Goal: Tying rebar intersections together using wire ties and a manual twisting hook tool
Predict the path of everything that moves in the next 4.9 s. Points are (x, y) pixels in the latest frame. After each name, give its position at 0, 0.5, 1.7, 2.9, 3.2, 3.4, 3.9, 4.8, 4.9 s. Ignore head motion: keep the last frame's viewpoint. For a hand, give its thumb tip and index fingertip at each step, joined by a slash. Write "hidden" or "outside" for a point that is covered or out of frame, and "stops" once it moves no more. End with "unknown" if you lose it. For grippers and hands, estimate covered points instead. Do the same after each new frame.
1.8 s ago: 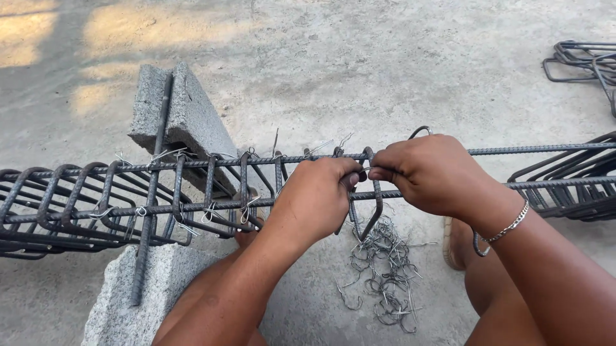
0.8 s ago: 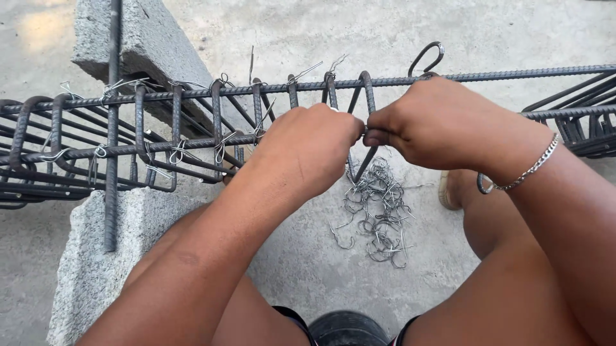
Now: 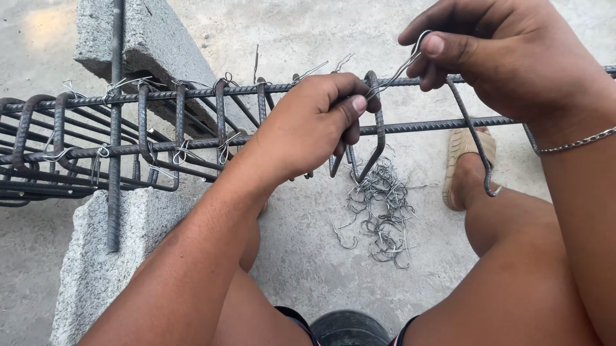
steel twisting hook with loop handle: (458, 99) (462, 105) (469, 121) (469, 124) (461, 108) (466, 117) (458, 97) (465, 109) (466, 112)
looped silver tie wire: (400, 69) (401, 71) (405, 59) (390, 103) (404, 142) (396, 111) (390, 61) (377, 66) (382, 79)
left hand: (359, 99)/(375, 115) (369, 84)/(370, 103) (369, 99)/(371, 103) (367, 108)/(376, 105) (373, 138)/(383, 139) (365, 117)/(375, 115) (345, 82)/(357, 94) (349, 92)/(352, 94) (362, 96)/(355, 110)
right hand: (428, 45)/(409, 35) (426, 32)/(421, 45) (405, 55)/(388, 39) (409, 96)/(397, 92) (442, 130)/(408, 124) (428, 116)/(408, 106) (414, 87)/(400, 72) (399, 60)/(395, 57) (401, 74)/(393, 73)

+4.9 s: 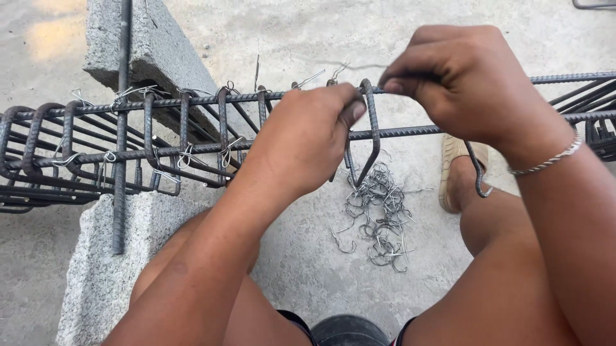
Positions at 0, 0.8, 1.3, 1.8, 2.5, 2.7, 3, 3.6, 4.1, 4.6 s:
steel twisting hook with loop handle: (457, 120) (448, 106) (452, 113) (460, 126) (460, 129) (460, 126) (461, 123) (462, 123) (452, 125) (460, 121)
looped silver tie wire: (375, 88) (405, 59) (398, 88) (401, 87) (400, 86) (399, 83) (410, 65) (405, 81) (344, 165) (333, 184)
left hand: (356, 105)/(350, 118) (341, 106)/(343, 121) (351, 113)/(351, 134) (357, 99)/(357, 119) (348, 96)/(353, 100) (353, 98)/(356, 99) (374, 112)/(360, 85) (368, 118)/(367, 106) (339, 146)/(352, 173) (312, 206)/(321, 210)
right hand: (394, 83)/(386, 82) (442, 64)/(441, 14) (421, 83)/(402, 45) (392, 72)/(380, 72) (399, 57)/(378, 70) (397, 56)/(379, 65) (417, 38)/(398, 54) (420, 27)/(404, 72) (429, 100)/(436, 75) (440, 102)/(438, 77)

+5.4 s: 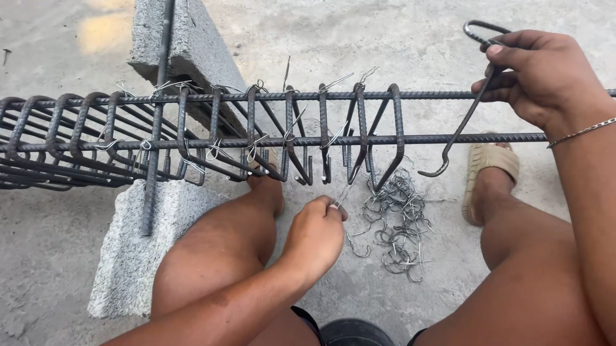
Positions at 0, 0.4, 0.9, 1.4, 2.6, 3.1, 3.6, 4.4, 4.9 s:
steel twisting hook with loop handle: (478, 96) (478, 85) (454, 74) (452, 68) (438, 88) (442, 97) (440, 81) (444, 128) (415, 165)
looped silver tie wire: (346, 189) (344, 178) (351, 163) (353, 163) (358, 157) (364, 148) (368, 146) (378, 142) (370, 144)
left hand: (329, 210)/(342, 218) (328, 197)/(342, 202) (343, 186)/(355, 184) (346, 187)/(356, 189) (349, 196)/(348, 182) (343, 189)/(339, 166) (351, 183)/(346, 152) (348, 171)/(358, 162) (350, 171)/(346, 173)
right hand: (496, 46)/(492, 45) (501, 38)/(499, 36) (483, 29)/(479, 28) (485, 18)/(484, 13) outside/(486, 13) (492, 2)/(510, 35) outside/(500, 15) (450, 91)/(411, 50) (409, 182)/(386, 133)

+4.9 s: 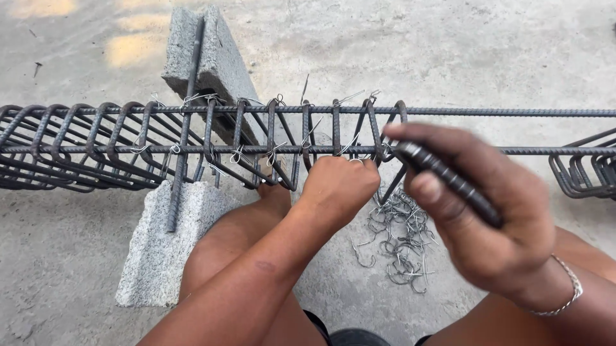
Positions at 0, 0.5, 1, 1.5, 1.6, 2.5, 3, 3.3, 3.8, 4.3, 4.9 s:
steel twisting hook with loop handle: (424, 165) (457, 114) (422, 177) (398, 234) (405, 231) (497, 109) (533, 87) (560, 106) (593, 130) outside outside
looped silver tie wire: (381, 150) (378, 145) (384, 151) (389, 157) (393, 158) (378, 151) hidden hidden hidden hidden hidden
left hand: (360, 177)/(356, 179) (362, 180)/(363, 180) (358, 177)/(362, 176) (349, 177)/(351, 178) (347, 182)/(356, 175) (351, 169)/(374, 161) (343, 183)/(357, 185) (336, 255)/(344, 259) (424, 248)/(429, 246) (428, 195)/(430, 183) (436, 214)/(433, 211)
right hand: (418, 181)/(397, 136) (483, 74)/(445, 46) (407, 189)/(396, 145) (344, 295)/(326, 256) (353, 290)/(332, 249) (595, 25)/(556, 5) outside unknown

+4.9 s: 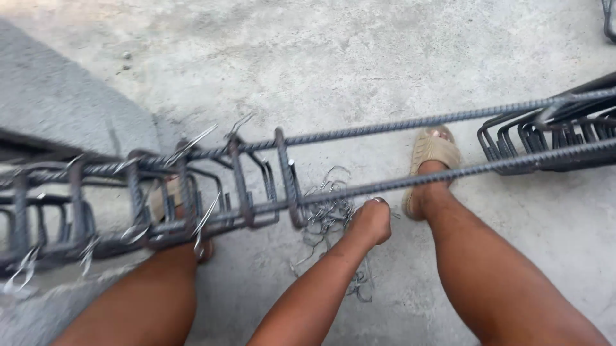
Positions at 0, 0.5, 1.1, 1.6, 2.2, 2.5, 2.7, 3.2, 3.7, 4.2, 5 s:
steel twisting hook with loop handle: (587, 112) (584, 152) (566, 164) (575, 345) outside outside outside (442, 335) (415, 323) outside (457, 287)
looped silver tie wire: hidden (394, 226) (387, 245) (373, 280) outside outside (352, 260) (372, 228) (320, 224) (303, 266) (258, 254)
left hand: (383, 221)/(380, 214) (368, 267)/(376, 258) (390, 270)/(388, 268) outside outside outside outside (151, 326)/(189, 282) outside/(142, 328) outside/(221, 341) (203, 290)/(212, 291)
right hand: (440, 144)/(425, 169) outside/(597, 185) (430, 142)/(430, 144) (535, 327)/(480, 305) outside outside outside (431, 325)/(393, 311) (370, 315)/(349, 306) outside outside/(564, 91)

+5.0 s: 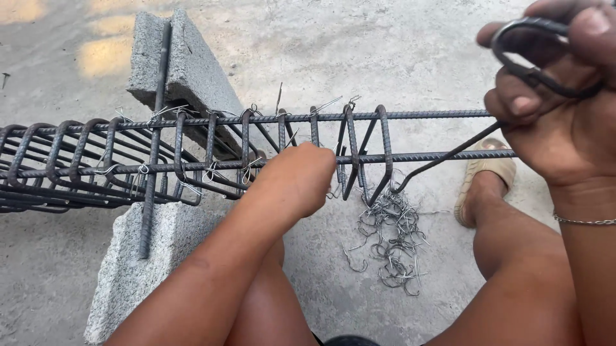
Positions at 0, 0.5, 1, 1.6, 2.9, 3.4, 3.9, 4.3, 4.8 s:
steel twisting hook with loop handle: (496, 127) (505, 113) (487, 114) (425, 210) hidden (331, 228) (315, 273) (401, 291) (490, 224)
looped silver tie wire: (334, 190) (361, 155) (360, 152) (361, 153) hidden (363, 169) (358, 168) hidden hidden
left hand: (309, 189)/(314, 192) (338, 165)/(339, 168) (334, 168)/(341, 166) (349, 157)/(354, 139) (397, 150)/(382, 145) (406, 151)/(394, 140) (341, 139)/(348, 121) (365, 169)/(351, 107) (337, 111)/(341, 85)
right hand: (587, 26)/(543, 14) (601, 28)/(569, 25) outside/(553, 22) (458, 226)/(453, 230) unknown

